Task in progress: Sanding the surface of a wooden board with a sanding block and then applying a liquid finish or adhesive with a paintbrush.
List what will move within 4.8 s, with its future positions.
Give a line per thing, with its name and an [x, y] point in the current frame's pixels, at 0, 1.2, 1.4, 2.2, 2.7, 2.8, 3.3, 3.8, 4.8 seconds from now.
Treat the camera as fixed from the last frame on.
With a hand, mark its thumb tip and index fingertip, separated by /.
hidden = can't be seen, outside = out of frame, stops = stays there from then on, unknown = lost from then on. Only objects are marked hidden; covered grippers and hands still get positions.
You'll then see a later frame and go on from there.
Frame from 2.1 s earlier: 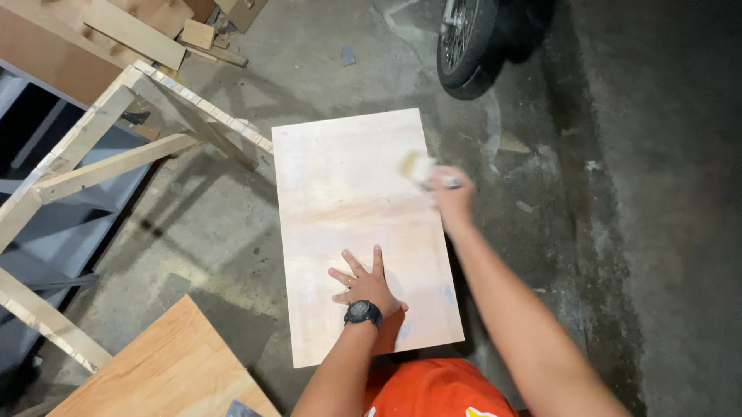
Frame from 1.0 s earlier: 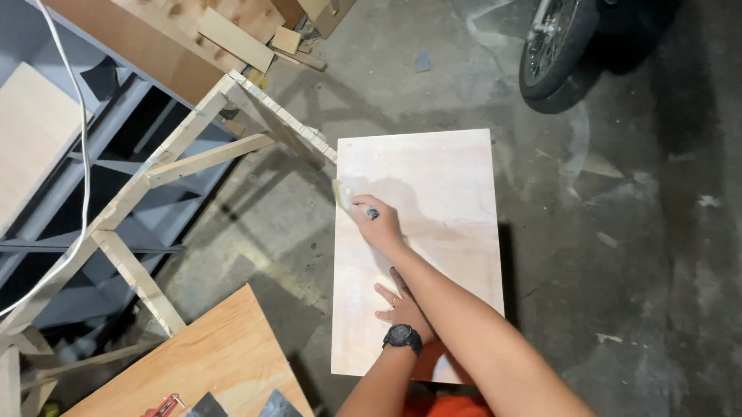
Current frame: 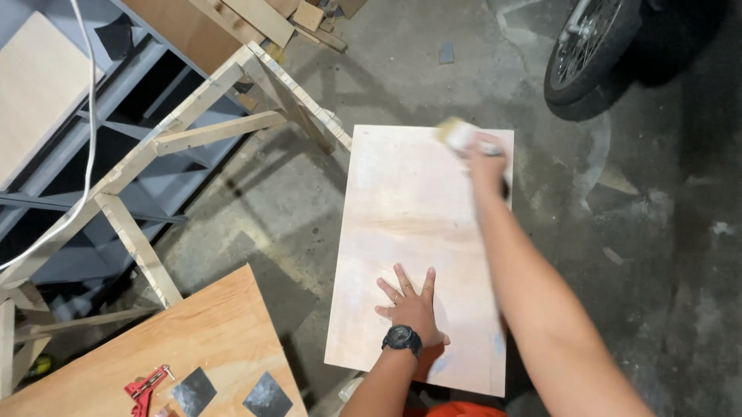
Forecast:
paintbrush with pale bristles and black-tipped handle: [467, 140] [483, 268] [530, 348] outside outside outside outside [569, 328] [533, 267]
left hand: [448, 345]/[431, 269] [451, 353]/[431, 278] [445, 350]/[428, 283] [310, 412]/[312, 386] [386, 399]/[381, 382] [402, 394]/[399, 378] [408, 374]/[402, 356] [431, 334]/[401, 305] [478, 328]/[401, 285]
right hand: [474, 138]/[478, 137] [482, 289]/[475, 278] [526, 365]/[526, 356] outside outside outside outside [591, 330]/[588, 326] [548, 257]/[548, 258]

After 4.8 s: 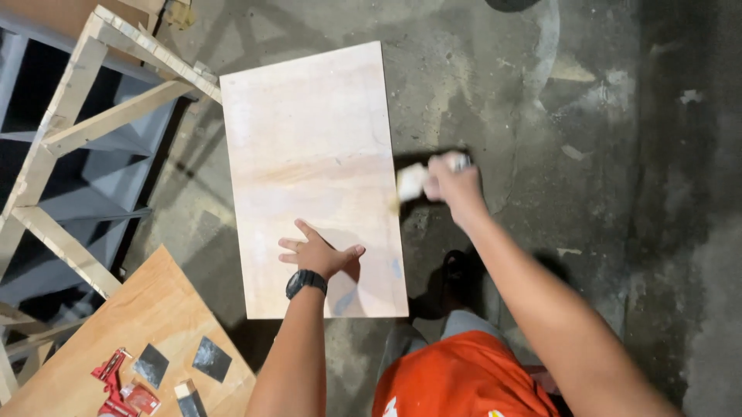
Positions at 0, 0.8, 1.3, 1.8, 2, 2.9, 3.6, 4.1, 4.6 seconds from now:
paintbrush with pale bristles and black-tipped handle: [422, 178] [414, 60] [415, 84] [404, 59] [397, 16] [407, 221] [421, 372] [411, 343] [240, 365]
left hand: [368, 249]/[292, 224] [368, 248]/[293, 224] [366, 246]/[292, 223] [364, 247]/[290, 222] [363, 248]/[292, 222] [359, 250]/[293, 224] [341, 311]/[316, 280] [335, 386]/[337, 374] outside/[326, 384]
right hand: [432, 165]/[438, 166] [425, 46]/[429, 46] [427, 71]/[433, 75] [412, 54]/[412, 50] [408, 16]/[406, 15] [415, 245]/[411, 242] [427, 387]/[421, 378] [419, 350]/[418, 343] [245, 371]/[242, 365]

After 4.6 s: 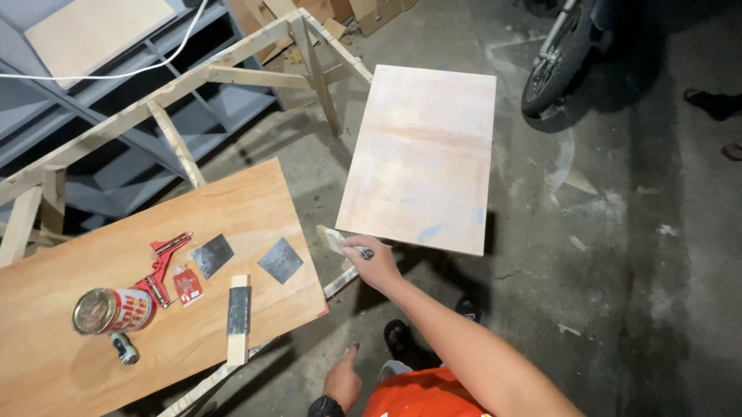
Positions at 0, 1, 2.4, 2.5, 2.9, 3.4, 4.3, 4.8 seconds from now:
paintbrush with pale bristles and black-tipped handle: [342, 244] [540, 263] [502, 184] [501, 177] [483, 112] [513, 180] [503, 219] [513, 231]
pale rectangular plywood board: [422, 152] [422, 152] [423, 146] [425, 141] [409, 84] [335, 63] [418, 169] [416, 172]
left hand: [347, 378]/[357, 345] [435, 288]/[447, 263] [413, 245]/[420, 211] [415, 233]/[423, 204] [390, 161]/[387, 141] [283, 67]/[268, 67] [325, 198]/[327, 212] [341, 211]/[319, 203]
right hand: [346, 249]/[342, 247] [558, 262]/[550, 262] [479, 150]/[482, 151] [479, 139]/[479, 140] [461, 49]/[454, 68] [485, 135]/[482, 139] [494, 180]/[503, 178] [494, 194]/[500, 196]

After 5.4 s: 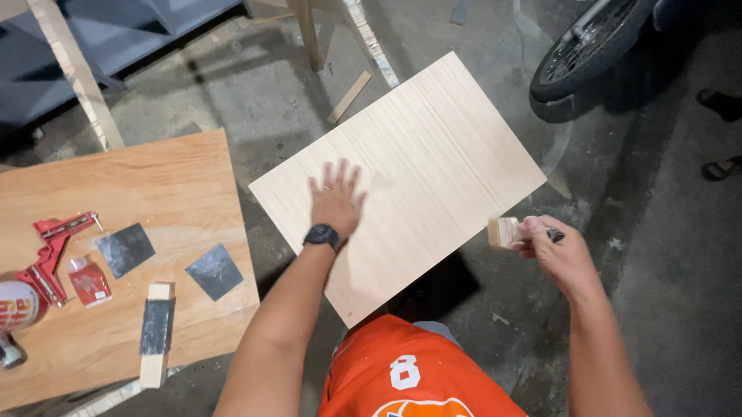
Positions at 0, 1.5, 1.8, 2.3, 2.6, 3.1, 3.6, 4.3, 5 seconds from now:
paintbrush with pale bristles and black-tipped handle: [519, 234] [293, 158] [289, 195] [371, 214] [343, 143] [357, 65] [386, 63] [416, 60] [451, 124]
left hand: [363, 194]/[359, 168] [338, 317]/[334, 310] [346, 310]/[334, 305] [345, 297]/[335, 297] [343, 296]/[316, 295] [390, 264]/[337, 251] [396, 273]/[345, 244] [419, 245]/[362, 215] [418, 243]/[363, 212]
right hand: [529, 217]/[516, 227] [295, 159]/[294, 150] [287, 193]/[284, 189] [378, 213]/[364, 215] [350, 138]/[354, 137] [357, 78]/[355, 69] [397, 76]/[385, 74] [419, 65]/[416, 57] [453, 122]/[449, 123]

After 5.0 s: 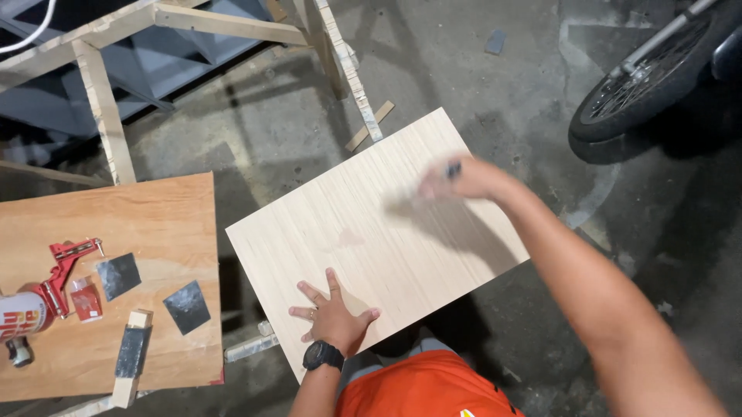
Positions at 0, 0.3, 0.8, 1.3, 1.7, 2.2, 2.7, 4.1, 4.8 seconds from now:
paintbrush with pale bristles and black-tipped handle: [423, 192] [463, 195] [468, 173] [535, 292] [465, 330] [440, 398] [443, 373] [490, 363] [340, 180]
left hand: [377, 312]/[328, 271] [377, 311]/[327, 270] [380, 310]/[327, 270] [374, 320]/[329, 273] [335, 356]/[333, 307] [354, 383]/[361, 355] [330, 375]/[336, 348] [329, 357]/[330, 287] [315, 365]/[312, 312]
right hand: [424, 191]/[422, 191] [472, 182]/[454, 192] [479, 198]/[464, 180] [532, 306]/[531, 296] [462, 343]/[457, 339] [443, 407]/[440, 394] [447, 378]/[455, 370] [493, 363]/[488, 360] [338, 179]/[342, 172]

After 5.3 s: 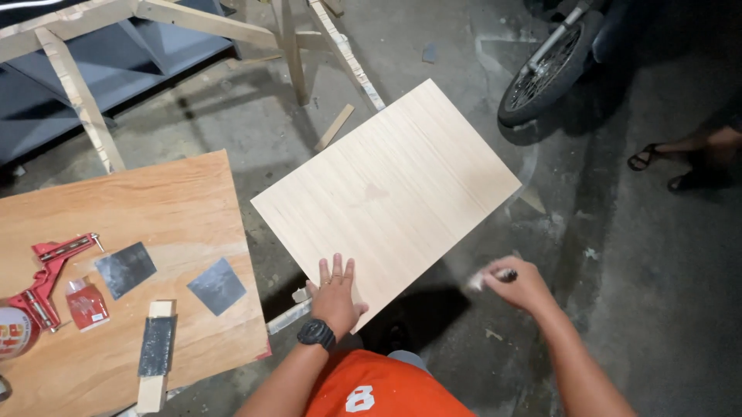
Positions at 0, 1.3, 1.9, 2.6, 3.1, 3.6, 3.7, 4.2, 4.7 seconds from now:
paintbrush with pale bristles and black-tipped handle: [486, 278] [448, 268] [430, 221] [345, 166] [447, 280] [354, 189] [330, 164] [406, 252] [376, 237]
left hand: [367, 307]/[351, 260] [371, 316]/[352, 261] [373, 316]/[353, 262] [362, 317]/[327, 268] [361, 314]/[323, 268] [363, 315]/[322, 279] stops
right hand: [483, 277]/[485, 271] [451, 270]/[450, 266] [429, 226]/[430, 221] [344, 165]/[346, 166] [449, 282]/[452, 275] [351, 193]/[357, 181] [326, 169]/[331, 157] [404, 252]/[408, 247] [375, 242]/[381, 232]

